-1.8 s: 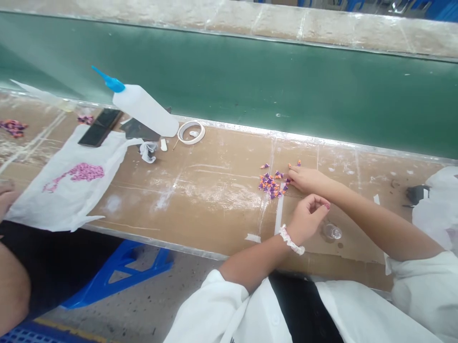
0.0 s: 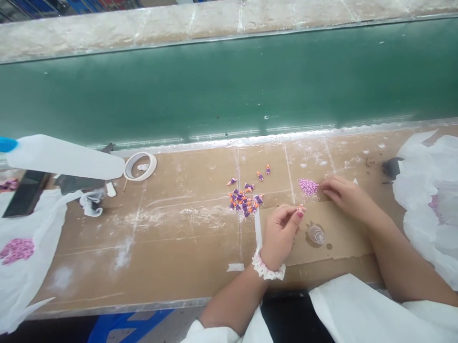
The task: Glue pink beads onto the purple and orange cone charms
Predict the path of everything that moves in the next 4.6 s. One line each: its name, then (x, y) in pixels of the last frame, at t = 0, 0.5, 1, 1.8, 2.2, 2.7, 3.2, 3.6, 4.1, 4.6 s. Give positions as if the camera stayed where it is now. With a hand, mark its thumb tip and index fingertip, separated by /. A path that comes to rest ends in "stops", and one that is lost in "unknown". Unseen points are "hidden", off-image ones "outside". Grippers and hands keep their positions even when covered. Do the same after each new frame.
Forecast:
purple and orange cone charm: (301, 210) (299, 209) (309, 217) (309, 219) (313, 224) (317, 226) (321, 228) (297, 205) (293, 204) (314, 220)
small pink bead: hidden (320, 189) (315, 218) (316, 220) hidden hidden hidden hidden hidden (325, 223)
left hand: (303, 211)/(306, 214) (307, 212)/(303, 214) (318, 220)/(316, 225) (314, 220)/(315, 229) (317, 225)/(318, 229) (318, 227)/(317, 233) (320, 231)/(319, 233) (302, 209)/(305, 208) (300, 205)/(296, 211) (315, 219)/(315, 221)
right hand: (327, 189)/(322, 191) (323, 190)/(323, 196) (321, 218)/(321, 225) (319, 224)/(319, 227) (320, 224)/(323, 232) (324, 225)/(328, 232) (325, 226)/(330, 235) (325, 232)/(333, 239) (323, 236)/(330, 244) (328, 222)/(331, 231)

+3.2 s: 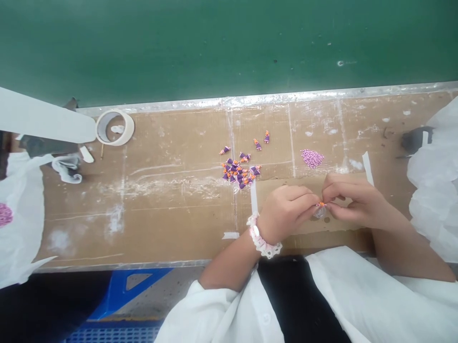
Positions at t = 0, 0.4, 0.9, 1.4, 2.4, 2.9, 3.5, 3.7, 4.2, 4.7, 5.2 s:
purple and orange cone charm: (321, 204) (297, 179) (292, 178) (314, 195) (316, 203) (316, 204) (292, 168) (269, 150) (266, 148) (264, 146) (261, 145)
purple and orange cone charm: hidden hidden hidden hidden hidden hidden hidden hidden hidden (247, 144) (298, 180)
left hand: (321, 207)/(318, 209) (303, 182)/(306, 182) (302, 179)/(296, 185) (317, 194)/(317, 196) (324, 205)/(317, 205) (323, 206)/(317, 206) (295, 178)/(292, 174) (289, 177)/(282, 171) (303, 188)/(301, 187) (290, 179)/(292, 179) (301, 182)/(301, 181)
right hand: (328, 202)/(332, 211) (325, 207)/(333, 215) (322, 211)/(328, 219) (331, 198)/(335, 207) (326, 205)/(331, 215) (327, 207)/(327, 215) (295, 173)/(292, 173) (273, 151)/(274, 152) (246, 161)/(251, 155) (247, 148)/(248, 148) (306, 183)/(292, 184)

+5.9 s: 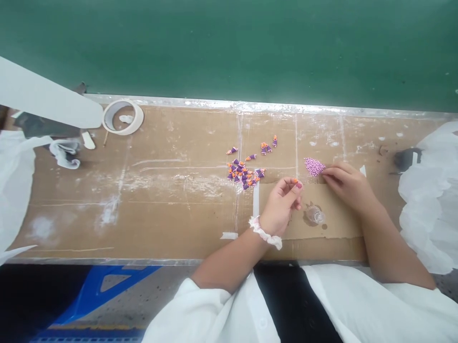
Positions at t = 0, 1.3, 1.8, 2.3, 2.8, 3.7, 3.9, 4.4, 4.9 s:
purple and orange cone charm: (296, 182) (308, 190) (318, 201) (318, 200) (321, 203) (319, 197) (319, 196) (312, 189) (302, 183)
left hand: (306, 186)/(297, 187) (313, 192)/(308, 190) (324, 204)/(321, 204) (323, 202)/(319, 204) (321, 205)/(322, 207) (322, 207)/(324, 209) (322, 208)/(324, 209) (319, 201)/(321, 199) (312, 189)/(306, 179)
right hand: (327, 176)/(322, 176) (336, 172)/(335, 176) (327, 200)/(327, 205) (324, 203)/(323, 203) (324, 204)/(325, 208) (327, 205)/(332, 213) (326, 205)/(332, 212) (330, 210)/(335, 216) (323, 217)/(330, 227)

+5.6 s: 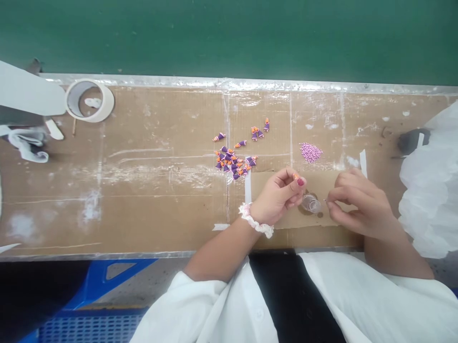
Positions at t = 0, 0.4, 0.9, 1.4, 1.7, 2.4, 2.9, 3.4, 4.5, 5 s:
purple and orange cone charm: (298, 178) (305, 185) (309, 191) (308, 191) (308, 186) (313, 188) (313, 188) (313, 188) (314, 191) (315, 192)
small pink bead: (326, 200) (322, 196) (313, 197) (314, 198) (316, 193) (320, 195) stops
left hand: (309, 180)/(296, 187) (311, 181)/(300, 196) (315, 182)/(304, 199) (318, 185)/(302, 200) (317, 187)/(309, 196) (322, 192)/(310, 197) (322, 193)/(311, 197) (323, 195)/(309, 198) (324, 199)/(310, 201) (327, 199)/(310, 201)
right hand: (329, 198)/(333, 207) (325, 195)/(330, 204) (315, 196)/(319, 207) (315, 196)/(318, 207) (319, 193)/(321, 203) (325, 194)/(328, 205) (324, 193)/(327, 204) (323, 194)/(328, 206) (323, 199)/(327, 209) (323, 199)/(327, 209)

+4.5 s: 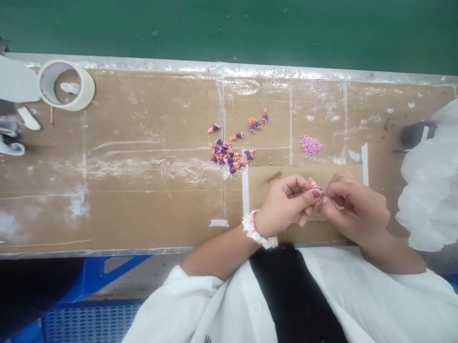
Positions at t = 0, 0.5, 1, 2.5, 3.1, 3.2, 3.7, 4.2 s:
purple and orange cone charm: (315, 187) (315, 188) (315, 186) (264, 117) hidden hidden hidden hidden
purple and orange cone charm: (238, 136) (238, 136) (238, 136) (238, 136) (238, 136) (236, 137) (264, 138) hidden
left hand: (326, 195)/(310, 197) (329, 195)/(310, 196) (327, 193)/(313, 196) (314, 189)/(319, 186) (315, 189)/(320, 187) (313, 188)/(319, 185) (310, 184)/(315, 184) (301, 175)/(302, 172)
right hand: (324, 195)/(328, 206) (323, 195)/(328, 205) (323, 196)/(328, 203) (262, 124)/(260, 112) (245, 131)/(247, 123) (240, 136)/(246, 133) (270, 127)/(274, 131) (275, 138)/(277, 145)

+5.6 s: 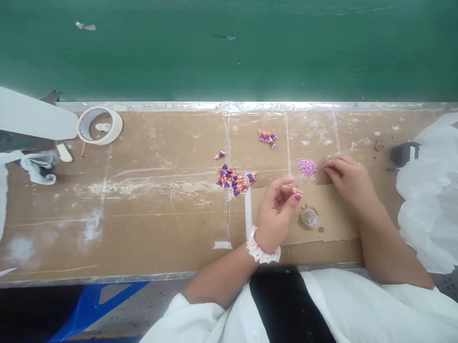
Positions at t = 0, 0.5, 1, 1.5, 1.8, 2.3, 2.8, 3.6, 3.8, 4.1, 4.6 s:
purple and orange cone charm: (295, 191) (296, 193) (306, 197) (309, 201) (308, 201) (308, 200) (309, 204) (293, 187) (295, 187) (294, 187) (307, 201)
small pink bead: hidden (321, 168) (323, 178) (313, 199) (312, 201) (311, 200) (312, 204) hidden hidden hidden (321, 207)
left hand: (300, 196)/(293, 183) (301, 195)/(299, 190) (309, 201)/(311, 199) (312, 203)/(312, 203) (312, 202)/(311, 203) (309, 201)/(310, 203) (308, 204)/(312, 207) (299, 191)/(294, 178) (302, 192)/(294, 182) (302, 192)/(294, 181) (312, 204)/(306, 197)
right hand: (328, 169)/(322, 171) (327, 168)/(324, 171) (327, 179)/(328, 183) (313, 201)/(315, 204) (313, 200)/(313, 206) (313, 201)/(314, 204) (314, 203)/(316, 209) (320, 218)/(324, 226) (317, 219)/(319, 226) (317, 218)/(321, 225) (321, 207)/(325, 214)

